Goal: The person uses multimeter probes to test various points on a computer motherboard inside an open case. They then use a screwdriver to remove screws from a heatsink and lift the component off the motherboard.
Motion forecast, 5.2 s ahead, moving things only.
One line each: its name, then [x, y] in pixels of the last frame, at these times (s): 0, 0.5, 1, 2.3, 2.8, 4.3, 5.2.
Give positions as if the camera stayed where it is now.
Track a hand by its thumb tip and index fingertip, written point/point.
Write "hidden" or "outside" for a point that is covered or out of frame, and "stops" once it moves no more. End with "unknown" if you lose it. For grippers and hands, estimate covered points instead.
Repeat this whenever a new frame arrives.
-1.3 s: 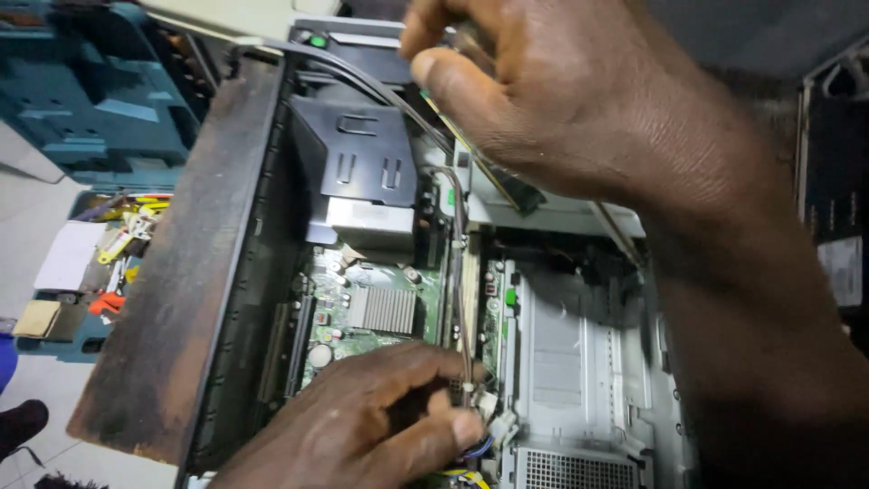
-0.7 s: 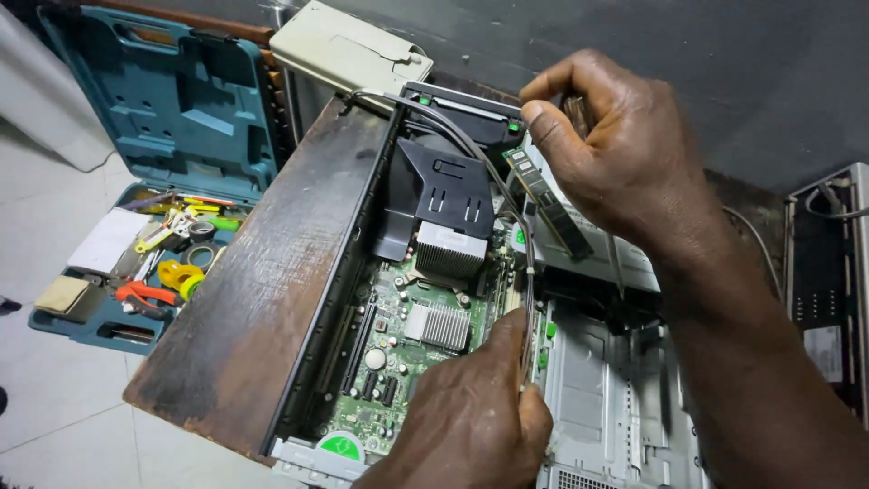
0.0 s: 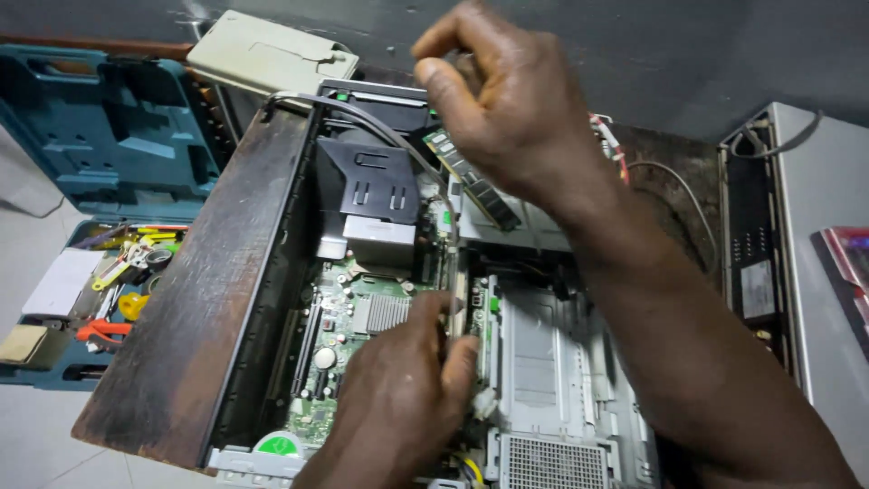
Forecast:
screwdriver with clear handle: [505, 170] [541, 197] [586, 222] [624, 251] [630, 251] [567, 232] [542, 208]
gray internal cable bundle: [448, 204] [457, 214] [472, 243] [443, 228] [432, 228] [458, 201] [454, 205]
left hand: [473, 338]/[454, 309] [439, 328]/[418, 279] [510, 451]/outside [444, 176]/[422, 199] [443, 194]/[430, 189] [464, 251]/[441, 324] [466, 346]/[465, 264]
right hand: [426, 66]/[422, 69] [456, 30]/[482, 62] [608, 49]/[606, 56] [695, 95]/[664, 78] [688, 95]/[661, 75] [521, 113]/[511, 112] [507, 125]/[499, 123]

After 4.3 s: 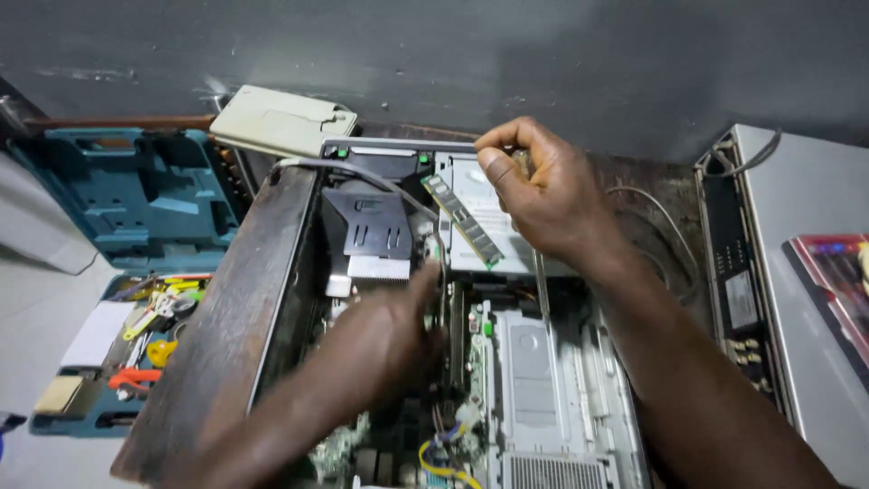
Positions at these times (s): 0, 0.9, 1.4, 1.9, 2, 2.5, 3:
screwdriver with clear handle: [538, 258] [513, 239] [523, 248] [512, 246] [514, 251] [521, 262] [530, 269]
left hand: [448, 281]/[433, 349] [461, 369]/[457, 293] [398, 251]/[427, 220] [428, 254]/[411, 254] [427, 256]/[411, 254] [428, 225]/[422, 231] [427, 222]/[428, 235]
right hand: [486, 161]/[479, 160] [478, 170]/[473, 169] [484, 165]/[481, 164] [479, 170]/[478, 158] [478, 176]/[476, 160] [469, 180]/[469, 170] [468, 181]/[467, 177]

